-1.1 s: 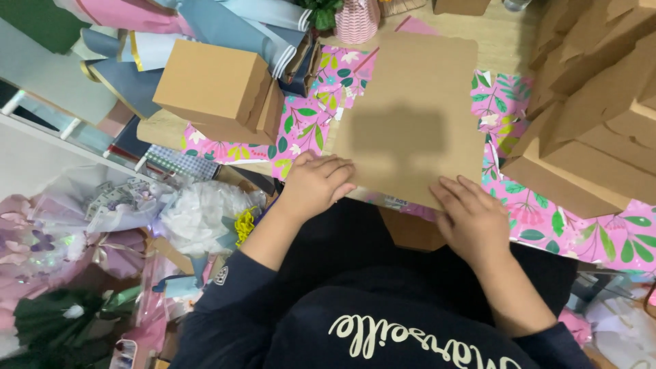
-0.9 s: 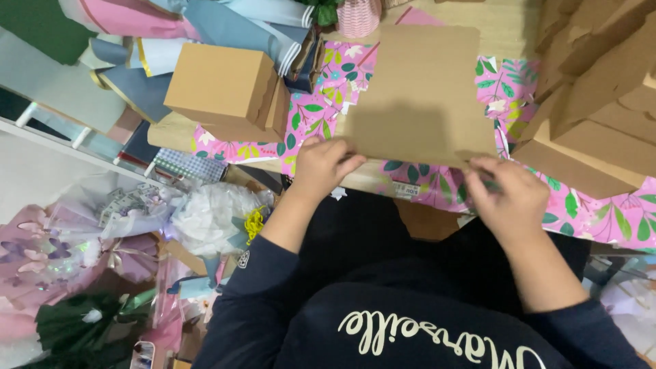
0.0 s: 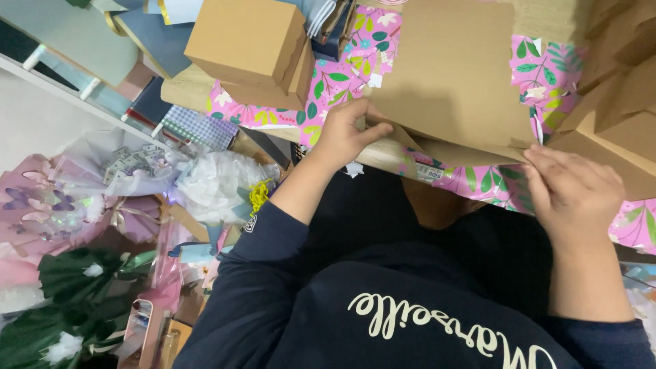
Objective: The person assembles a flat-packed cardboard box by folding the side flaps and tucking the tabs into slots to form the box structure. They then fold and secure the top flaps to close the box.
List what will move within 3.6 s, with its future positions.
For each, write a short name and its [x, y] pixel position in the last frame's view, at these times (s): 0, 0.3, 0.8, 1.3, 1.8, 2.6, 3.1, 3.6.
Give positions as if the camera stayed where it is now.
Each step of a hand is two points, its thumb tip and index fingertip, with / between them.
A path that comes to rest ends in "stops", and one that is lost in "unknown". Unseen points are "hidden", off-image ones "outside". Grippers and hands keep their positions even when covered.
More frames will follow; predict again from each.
flat brown cardboard box blank: [451, 82] [454, 79] [444, 108] [445, 105] [457, 105] [448, 95] [446, 90] [445, 99]
left hand: [389, 127]/[379, 125] [391, 135]/[381, 127] [350, 139]/[358, 140] [358, 109]/[358, 90] [412, 152]/[399, 134] [440, 159]/[447, 127] [423, 167]/[403, 115] [418, 175]/[427, 147]
right hand: [528, 157]/[528, 156] [548, 157]/[546, 155] [485, 211]/[510, 183] [506, 144]/[523, 128] [514, 175]/[553, 157] [428, 182]/[446, 137] [443, 185]/[464, 135] [428, 200]/[431, 154]

